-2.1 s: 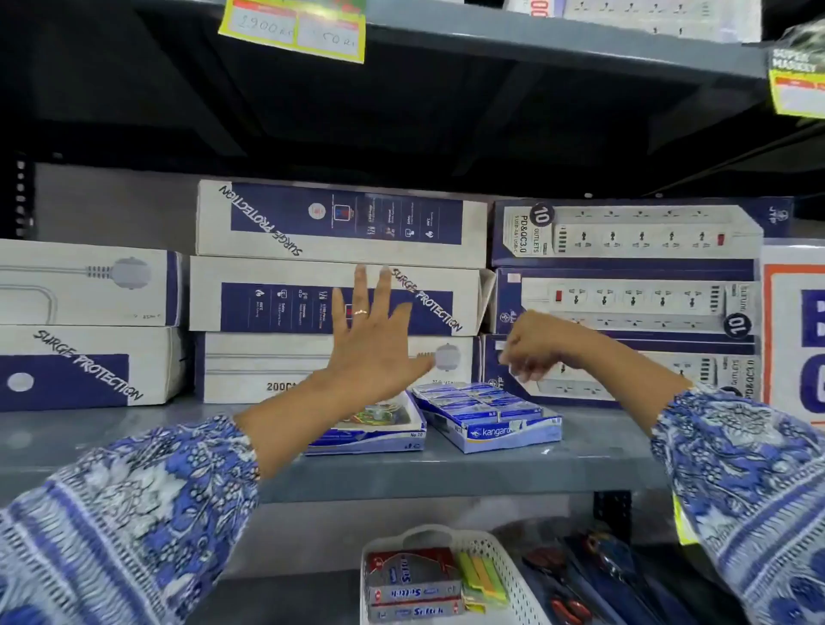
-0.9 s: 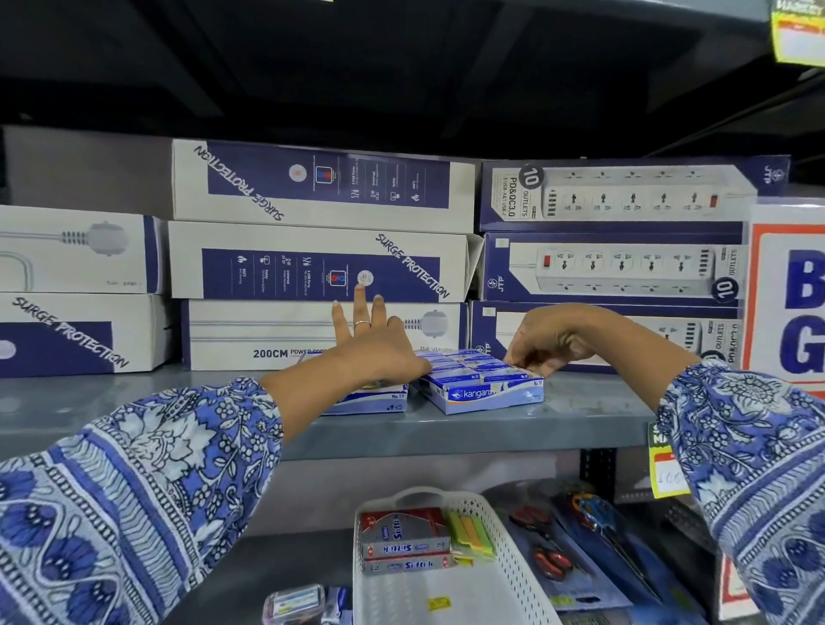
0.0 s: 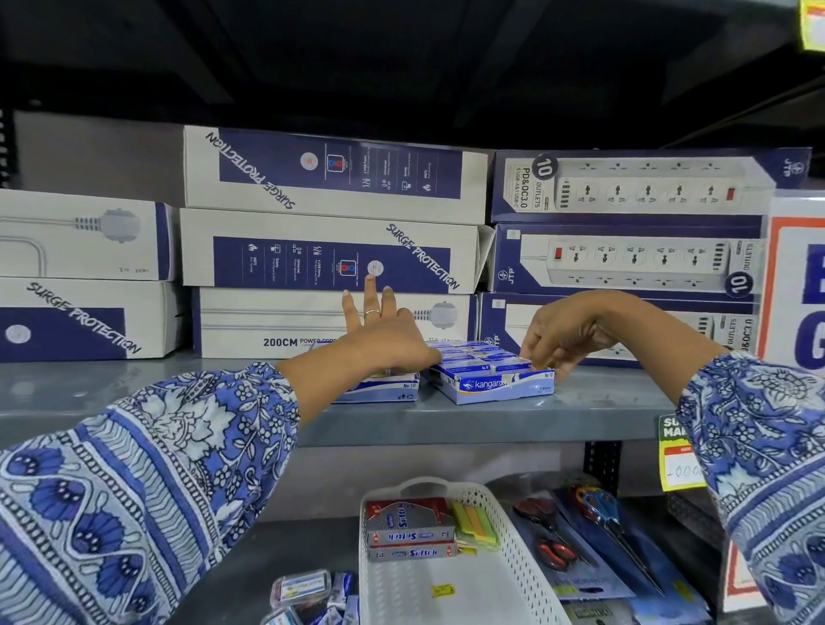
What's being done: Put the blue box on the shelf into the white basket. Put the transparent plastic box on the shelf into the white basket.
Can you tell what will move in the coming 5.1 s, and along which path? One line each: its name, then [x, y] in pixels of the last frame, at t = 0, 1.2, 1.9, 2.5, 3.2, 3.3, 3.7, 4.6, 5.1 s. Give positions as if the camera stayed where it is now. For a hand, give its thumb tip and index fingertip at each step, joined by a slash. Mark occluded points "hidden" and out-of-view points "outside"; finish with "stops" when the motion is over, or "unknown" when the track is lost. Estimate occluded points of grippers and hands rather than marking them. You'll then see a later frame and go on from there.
blue Kangaro staples box: [487, 371] [550, 390] [633, 600] [484, 592] [485, 613] [486, 614] [486, 612] [489, 596] [489, 596]
open blue cardboard tray box: [378, 388] [378, 388] [378, 388] [378, 388] [378, 388] [378, 388] [378, 388] [378, 388] [367, 372]
left hand: [437, 354]/[403, 309] [477, 367]/[461, 371] [518, 541]/[488, 568] [434, 577]/[429, 580] [445, 613]/[447, 624] [446, 612]/[447, 624] [443, 608]/[447, 621] [390, 335]/[382, 334] [316, 345]/[288, 343]
right hand: [533, 372]/[525, 376] [611, 393]/[593, 405] outside [555, 619]/outside [534, 609]/[525, 602] [533, 609]/[525, 604] [536, 606]/[526, 598] [423, 334]/[439, 347] [405, 362]/[420, 365]

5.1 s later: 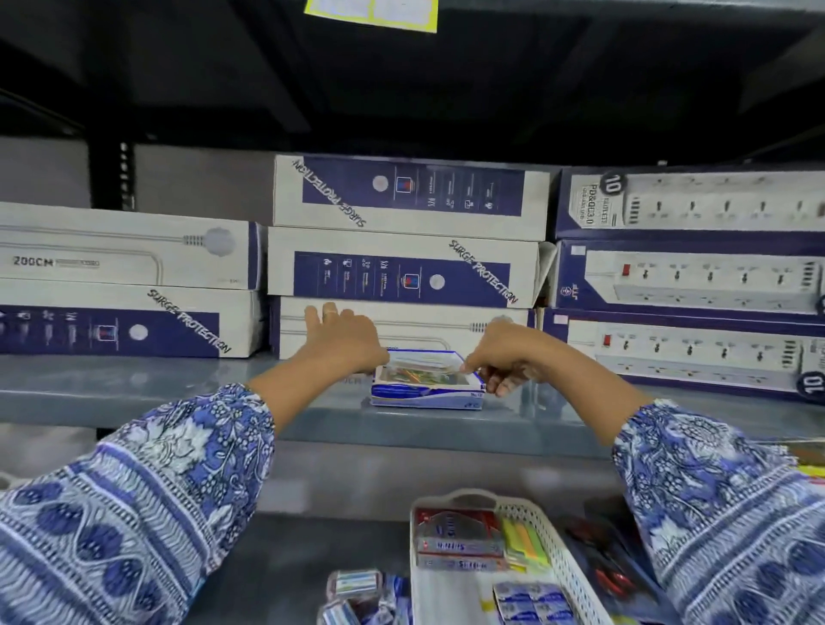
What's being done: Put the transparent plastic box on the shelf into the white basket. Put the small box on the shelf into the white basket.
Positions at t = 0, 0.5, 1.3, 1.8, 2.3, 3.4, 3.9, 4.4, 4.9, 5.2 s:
open blue cardboard tray box: [428, 380] [485, 397] outside [473, 610] outside outside outside stops
transparent plastic clip box: [423, 375] [468, 387] [577, 617] [468, 586] [464, 624] [451, 608] [451, 603] [459, 604] stops
left hand: [382, 353]/[356, 349] [422, 376]/[394, 379] [513, 599]/[482, 602] [425, 579]/[420, 558] [434, 600]/[414, 582] outside/[414, 590] [417, 581]/[402, 564] outside/[295, 613] outside/[305, 620] outside/[310, 619]
right hand: [465, 372]/[481, 376] [526, 388]/[543, 392] outside [507, 600]/[504, 590] outside/[510, 614] [481, 600]/[468, 591] [471, 590]/[453, 579] outside/[367, 611] outside outside/[385, 603]

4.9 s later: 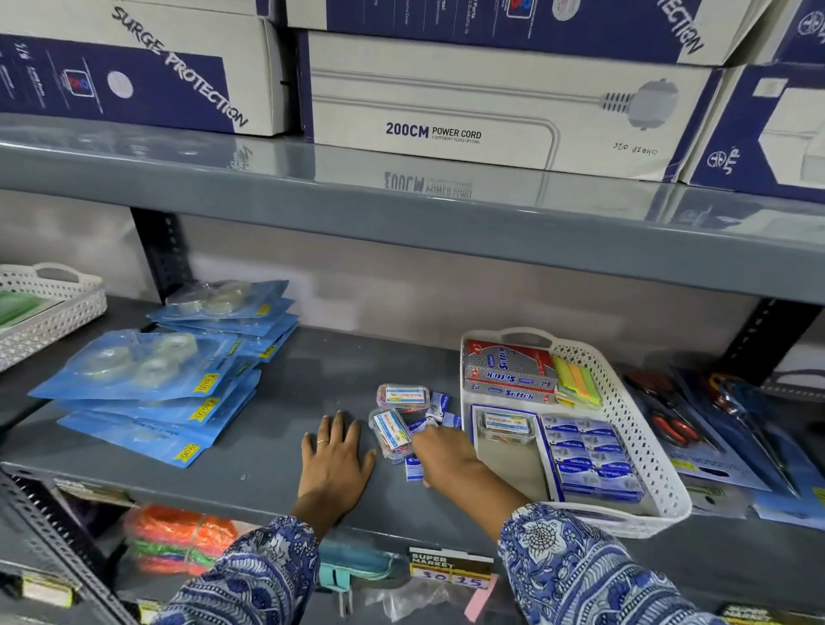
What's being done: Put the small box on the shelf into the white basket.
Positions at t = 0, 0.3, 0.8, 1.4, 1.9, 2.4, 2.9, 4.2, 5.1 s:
small blue staple box: [415, 469] [423, 436] [615, 456] hidden hidden hidden hidden hidden hidden
small blue staple box: hidden hidden [423, 429] [423, 429] [423, 429] [415, 429] [454, 380] hidden hidden
small blue staple box: [451, 421] [451, 421] [451, 421] [451, 421] [451, 421] [451, 421] [451, 421] [451, 421] [434, 455]
right hand: [434, 451]/[426, 436] [442, 438]/[435, 418] [620, 481]/[615, 457] [596, 500]/[593, 496] [465, 404]/[454, 400] [422, 422]/[414, 411] [458, 386]/[448, 363] [480, 411]/[469, 402] [427, 432]/[425, 412]

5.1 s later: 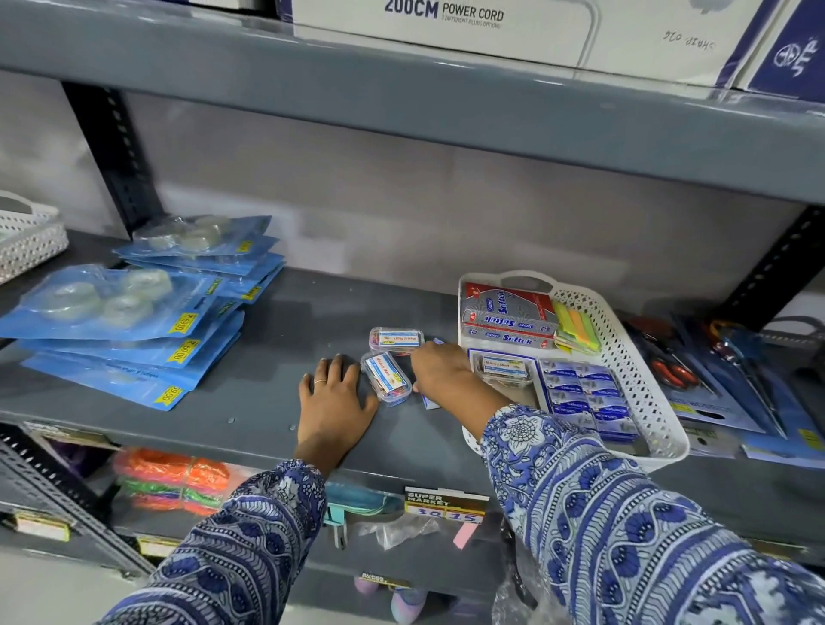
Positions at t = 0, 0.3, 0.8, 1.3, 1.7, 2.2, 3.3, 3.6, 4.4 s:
small blue staple box: [429, 398] [490, 401] [617, 406] [618, 435] hidden hidden hidden hidden hidden
small blue staple box: [434, 351] [434, 351] [434, 351] [434, 351] [434, 351] [434, 351] [460, 313] [599, 395] [615, 437]
right hand: [423, 375]/[421, 355] [421, 356]/[420, 341] [628, 420]/[599, 399] [633, 444]/[613, 432] [633, 440]/[620, 441] [549, 355]/[551, 373] [457, 325]/[457, 311] [621, 409]/[584, 387] [632, 451]/[615, 436]

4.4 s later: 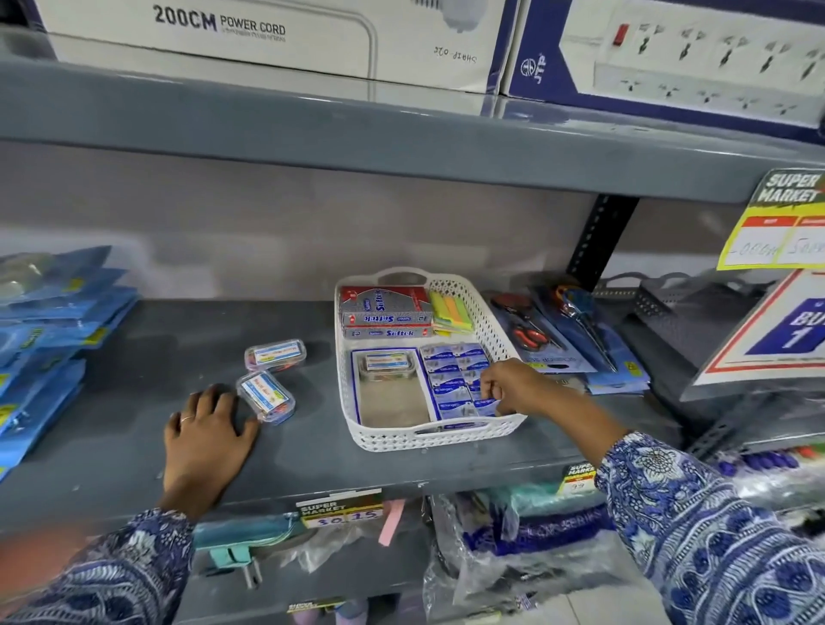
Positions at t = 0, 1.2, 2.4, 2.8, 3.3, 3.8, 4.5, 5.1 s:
transparent plastic clip box: [266, 396] [246, 395] [368, 386] [369, 385] [359, 363] stops
transparent plastic clip box: [276, 354] [276, 354] [276, 354] [276, 354] [276, 354] [273, 355] [396, 386] [389, 412]
left hand: [252, 419]/[235, 405] [251, 414]/[235, 396] [328, 421]/[308, 384] stops
right hand: [502, 412]/[488, 402] [247, 396]/[262, 374] [387, 398]/[377, 372] [392, 398]/[377, 373] [335, 338]/[322, 324] [287, 364]/[273, 347] [409, 400]/[393, 372] [407, 425]/[396, 405]

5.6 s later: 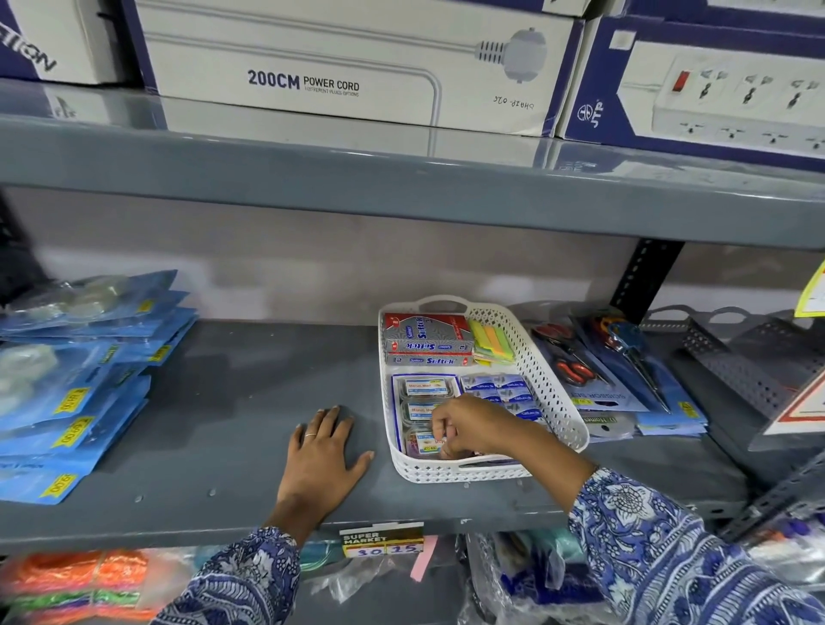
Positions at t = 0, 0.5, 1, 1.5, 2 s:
blue Kangaro staples box: [508, 401] [508, 401] [508, 401] [498, 407] [491, 394]
open blue cardboard tray box: [425, 415] [424, 399] stops
transparent plastic clip box: [431, 442] [422, 419] [431, 417] stops
right hand: [445, 450]/[440, 443] [446, 438]/[446, 437] [496, 426]/[496, 427] [529, 431]/[525, 435] [522, 419]/[519, 419]

